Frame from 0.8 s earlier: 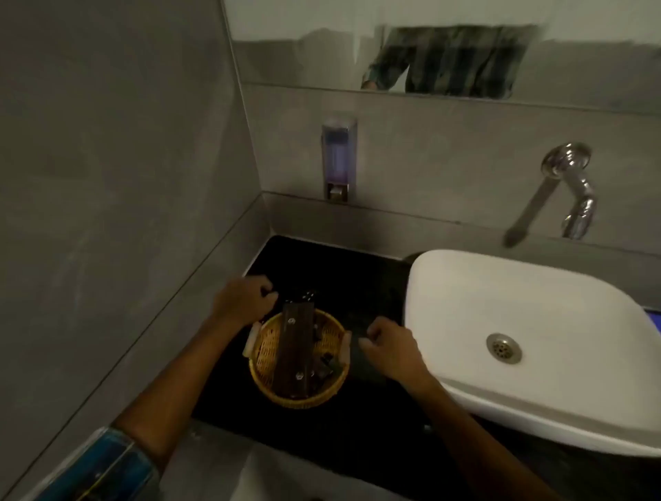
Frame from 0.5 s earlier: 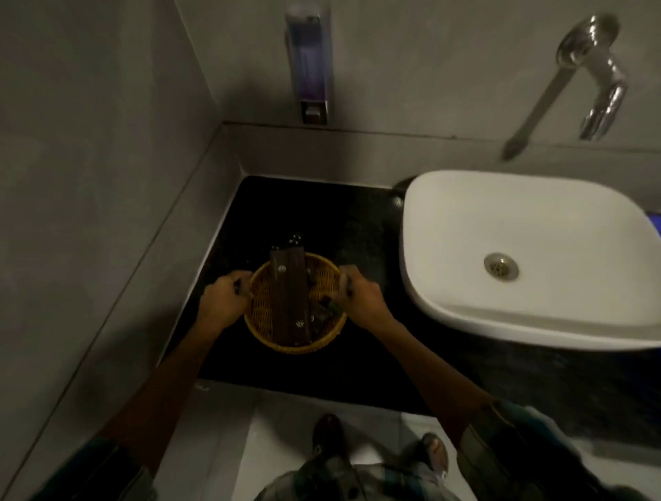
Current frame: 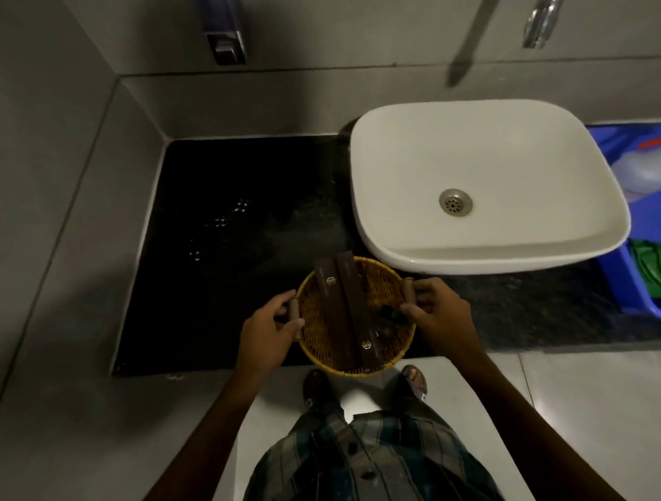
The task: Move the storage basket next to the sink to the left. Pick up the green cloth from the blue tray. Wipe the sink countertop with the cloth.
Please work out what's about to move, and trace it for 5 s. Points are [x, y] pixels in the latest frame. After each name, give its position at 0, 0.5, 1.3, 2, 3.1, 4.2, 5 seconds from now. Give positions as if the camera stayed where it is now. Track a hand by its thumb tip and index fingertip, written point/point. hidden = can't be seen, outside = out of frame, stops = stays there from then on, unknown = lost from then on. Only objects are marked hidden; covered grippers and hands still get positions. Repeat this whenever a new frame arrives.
round wicker basket with toiletries: [355, 315] [340, 316] [340, 316] [340, 316] [340, 316] [340, 316] [354, 319]
folded green cloth: [649, 265] [649, 265] [655, 246] [259, 249] [211, 201] [252, 199] [237, 219]
left hand: [301, 322]/[292, 290] [422, 251]/[419, 226] outside [254, 251]/[208, 220] [236, 206]/[221, 185] [266, 219]/[263, 192] [296, 317]/[291, 290]
right hand: [403, 309]/[411, 290] [533, 277]/[542, 288] outside [267, 258]/[278, 246] [285, 193]/[303, 179] [293, 191]/[301, 178] [393, 314]/[404, 294]

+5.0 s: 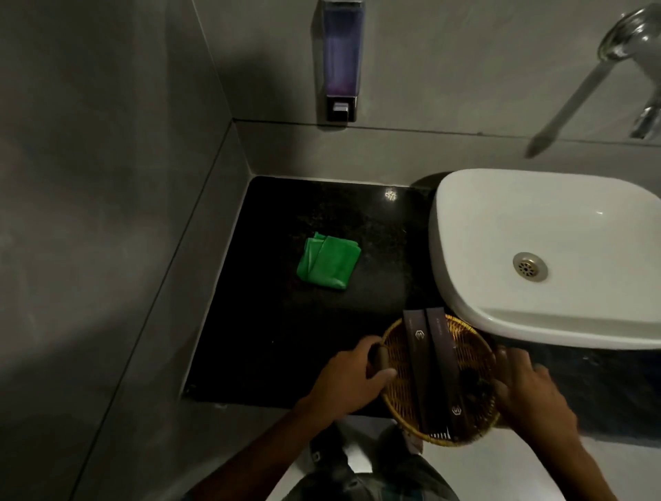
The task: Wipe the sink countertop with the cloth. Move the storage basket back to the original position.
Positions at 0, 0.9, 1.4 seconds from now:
round wicker basket with toiletries: [440, 378] [316, 342] [316, 342]
folded green cloth: [329, 260] [329, 260] [347, 232]
left hand: [393, 368]/[384, 338] [292, 263]/[289, 252] [321, 223]/[305, 223]
right hand: [492, 381]/[502, 362] [367, 273]/[374, 274] [351, 225]/[346, 226]

